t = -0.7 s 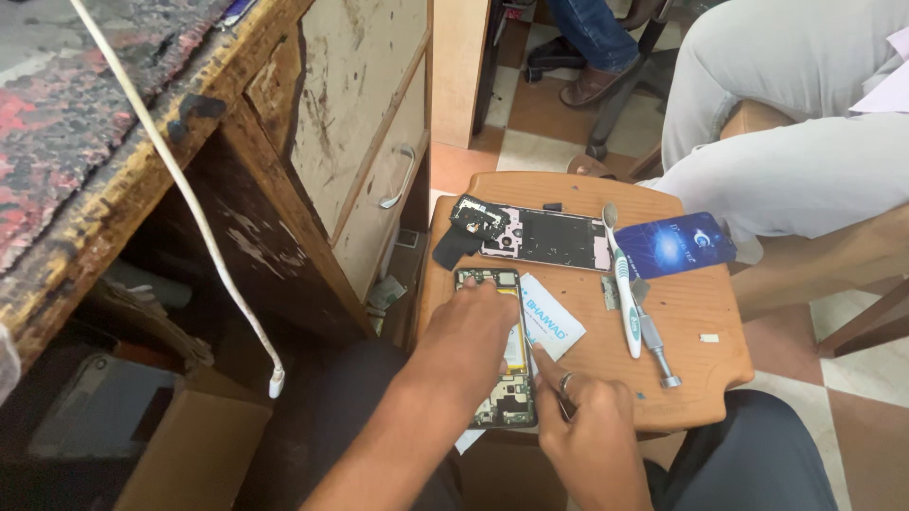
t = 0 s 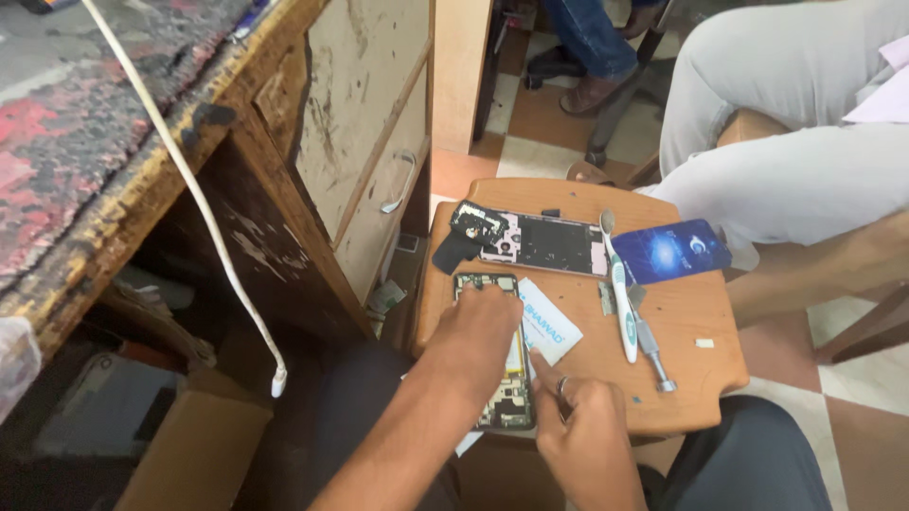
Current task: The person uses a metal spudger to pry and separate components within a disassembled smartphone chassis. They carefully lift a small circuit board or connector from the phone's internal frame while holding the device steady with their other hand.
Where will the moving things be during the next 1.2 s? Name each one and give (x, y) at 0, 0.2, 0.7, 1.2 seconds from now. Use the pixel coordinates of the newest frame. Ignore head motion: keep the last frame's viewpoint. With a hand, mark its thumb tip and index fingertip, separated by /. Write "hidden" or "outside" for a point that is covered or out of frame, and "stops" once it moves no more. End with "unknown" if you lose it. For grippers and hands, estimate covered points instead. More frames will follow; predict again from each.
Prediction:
right hand: (536, 379)/(532, 351) (538, 373)/(532, 347) (540, 372)/(533, 349) (535, 360)/(536, 352)

